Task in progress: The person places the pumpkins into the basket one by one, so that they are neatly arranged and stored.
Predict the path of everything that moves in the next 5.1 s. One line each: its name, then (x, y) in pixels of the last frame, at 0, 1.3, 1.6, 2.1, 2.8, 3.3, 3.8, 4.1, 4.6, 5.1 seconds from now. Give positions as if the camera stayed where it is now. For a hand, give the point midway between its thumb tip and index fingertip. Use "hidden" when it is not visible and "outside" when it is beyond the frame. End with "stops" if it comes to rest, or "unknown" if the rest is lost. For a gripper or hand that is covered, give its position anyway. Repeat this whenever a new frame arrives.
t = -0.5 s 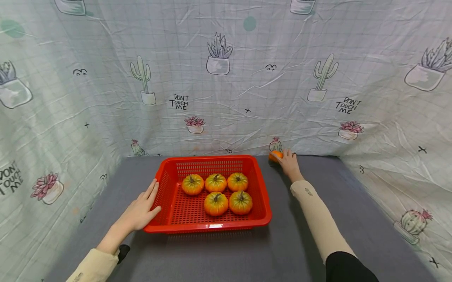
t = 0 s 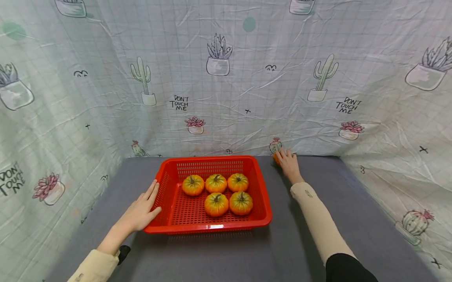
small orange-green pumpkin: (279, 158) (282, 162) (282, 162) (281, 163) (272, 166) (260, 172) (245, 179) (235, 183) (222, 184) (207, 187)
right hand: (279, 158) (280, 162) (280, 162) (277, 164) (267, 168) (255, 174) (239, 182) (229, 186) (214, 188) (200, 189)

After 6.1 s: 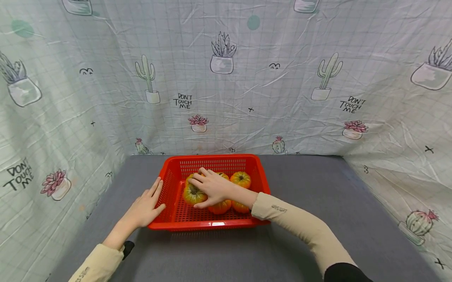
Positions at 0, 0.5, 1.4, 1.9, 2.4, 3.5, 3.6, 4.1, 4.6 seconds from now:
small orange-green pumpkin: (195, 193) (193, 197) (192, 199) (192, 200) (193, 201) stops
right hand: (189, 194) (187, 197) (187, 199) (189, 200) (189, 201) (192, 197) (192, 197) (204, 195) unknown

